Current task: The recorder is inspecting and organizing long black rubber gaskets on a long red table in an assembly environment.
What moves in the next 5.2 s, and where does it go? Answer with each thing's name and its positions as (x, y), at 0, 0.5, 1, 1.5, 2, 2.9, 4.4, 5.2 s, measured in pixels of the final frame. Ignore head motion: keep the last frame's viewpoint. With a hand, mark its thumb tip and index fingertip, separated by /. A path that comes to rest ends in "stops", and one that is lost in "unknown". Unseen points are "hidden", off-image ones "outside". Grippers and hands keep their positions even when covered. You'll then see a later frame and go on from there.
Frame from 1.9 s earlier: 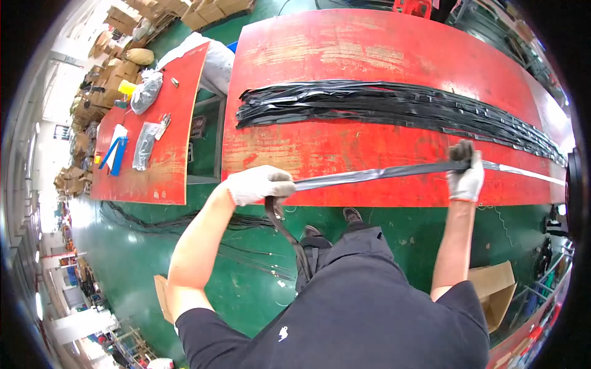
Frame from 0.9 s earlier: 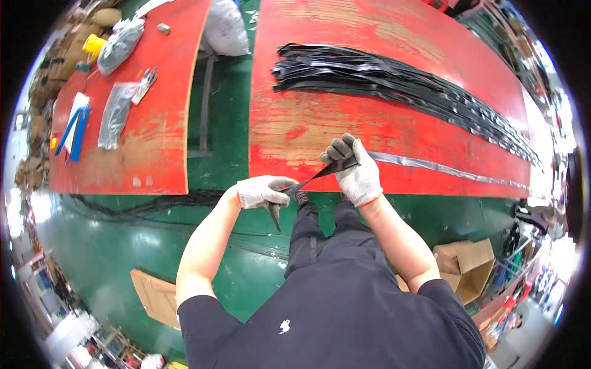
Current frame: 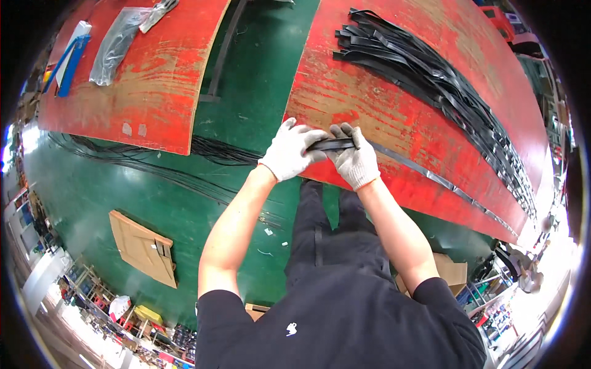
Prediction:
long black rubber gasket strip: (416, 167) (400, 165) (394, 167) (395, 169) (463, 195) (465, 191) (468, 197) (512, 191)
left hand: (324, 157)/(323, 132) (291, 140)/(289, 142) (292, 134)/(278, 133) (289, 133)/(280, 129) (275, 121)/(271, 119) (273, 119)/(255, 124) (316, 72)/(315, 74) unknown
right hand: (360, 129)/(346, 127) (347, 139)/(335, 151) (308, 136)/(313, 133) (307, 137)/(312, 136) (402, 190)/(405, 183) (407, 218)/(404, 216) (390, 233)/(387, 231) (411, 225)/(409, 222)

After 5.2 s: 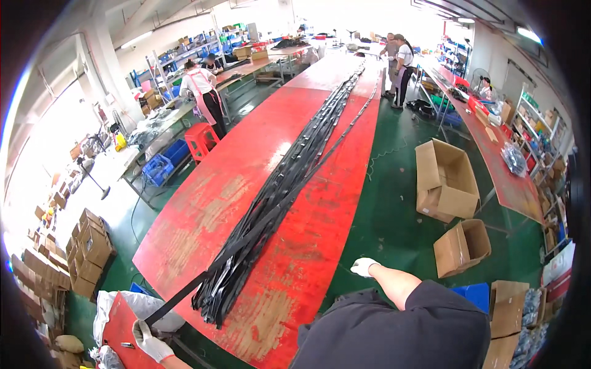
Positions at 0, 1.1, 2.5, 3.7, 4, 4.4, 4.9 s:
long black rubber gasket strip: (291, 196) (242, 222) hidden hidden hidden hidden hidden
left hand: (139, 321)/(140, 320) (166, 321)/(166, 320) (293, 225)/(286, 225) (379, 104)/(376, 103) (373, 98)/(370, 97) (373, 80)/(371, 78) (373, 85)/(371, 85)
right hand: (353, 271)/(354, 270) (361, 273)/(364, 272) (417, 225)/(418, 230) (424, 141)/(425, 145) (421, 107)/(421, 109) (411, 97)/(411, 100) (393, 85)/(393, 87)

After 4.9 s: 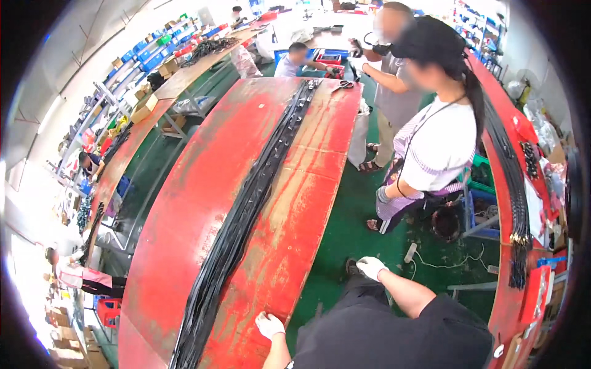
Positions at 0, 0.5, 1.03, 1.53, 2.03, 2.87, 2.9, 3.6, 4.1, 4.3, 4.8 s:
long black rubber gasket strip: hidden hidden hidden hidden hidden hidden hidden (343, 90) (356, 101) (360, 101) (360, 100)
left hand: (269, 316)/(264, 314) (280, 297)/(272, 296) (294, 286)/(286, 284) (294, 291)/(287, 290) (301, 289)/(295, 289) (309, 289)/(301, 288) (309, 289)/(301, 288) (313, 287)/(304, 286) (335, 205)/(325, 200) (349, 130)/(340, 129) (365, 134)/(369, 142)
right hand: (358, 266)/(358, 264) (342, 238)/(343, 238) (359, 233)/(359, 234) (345, 223)/(345, 224) (351, 222)/(351, 224) (374, 230)/(376, 231) (373, 230)/(376, 231) (356, 90)/(360, 90) (353, 117)/(349, 126) (362, 112)/(359, 118) (357, 117)/(352, 131)

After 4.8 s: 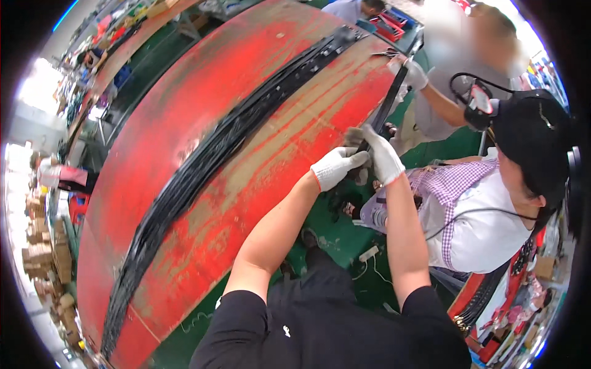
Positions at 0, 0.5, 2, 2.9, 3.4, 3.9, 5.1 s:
long black rubber gasket strip: (385, 108) (225, 268) outside outside outside outside outside
left hand: (365, 153)/(367, 163) (215, 295)/(223, 298) outside outside outside outside outside
right hand: (369, 124)/(354, 137) (269, 179)/(252, 185) (108, 358)/(112, 360) (110, 360)/(111, 360) (107, 367)/(107, 368) (110, 364)/(110, 363) outside

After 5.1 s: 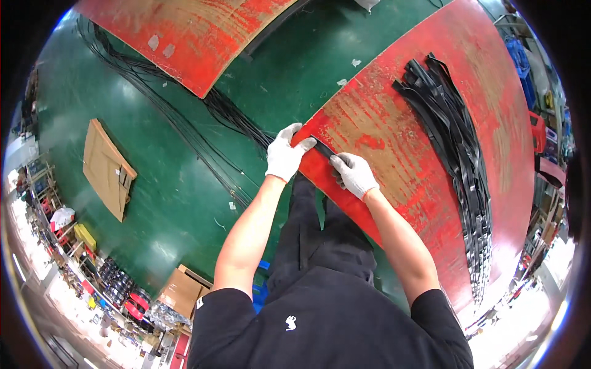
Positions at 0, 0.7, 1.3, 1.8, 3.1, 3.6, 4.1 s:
long black rubber gasket strip: (324, 149) (321, 142) (386, 218) (420, 260) (418, 251) (421, 253) (423, 259)
left hand: (313, 140)/(297, 126) (308, 132)/(301, 126) (305, 124)/(298, 120) (299, 114)/(294, 113) (295, 101)/(288, 101) (293, 105)/(277, 106) (296, 102)/(274, 103)
right hand: (333, 158)/(331, 164) (333, 151)/(335, 152) (418, 227)/(421, 222) (372, 263)/(370, 261) (365, 261)/(364, 255) (351, 278)/(348, 275) (360, 265)/(358, 261)

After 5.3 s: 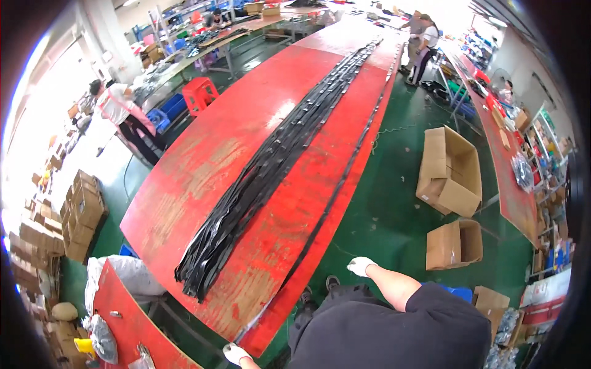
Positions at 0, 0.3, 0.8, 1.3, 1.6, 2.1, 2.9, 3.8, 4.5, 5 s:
long black rubber gasket strip: (331, 203) (265, 245) (218, 207) (252, 173) (277, 140) hidden hidden hidden hidden hidden
left hand: (230, 343)/(231, 344) (181, 324)/(183, 324) (161, 290)/(161, 291) (180, 281)/(182, 284) (179, 275)/(176, 277) (326, 197)/(322, 192) (388, 99)/(386, 96) (398, 71)/(396, 70) (400, 50)/(397, 50) (399, 48)/(397, 49)
right hand: (348, 268)/(351, 267) (343, 264)/(345, 262) (349, 262)/(349, 262) (368, 269)/(372, 268) (381, 264)/(383, 264) (400, 242)/(402, 245) (433, 162)/(432, 166) (429, 94)/(429, 96) (428, 85)/(428, 87) (425, 70)/(426, 73)

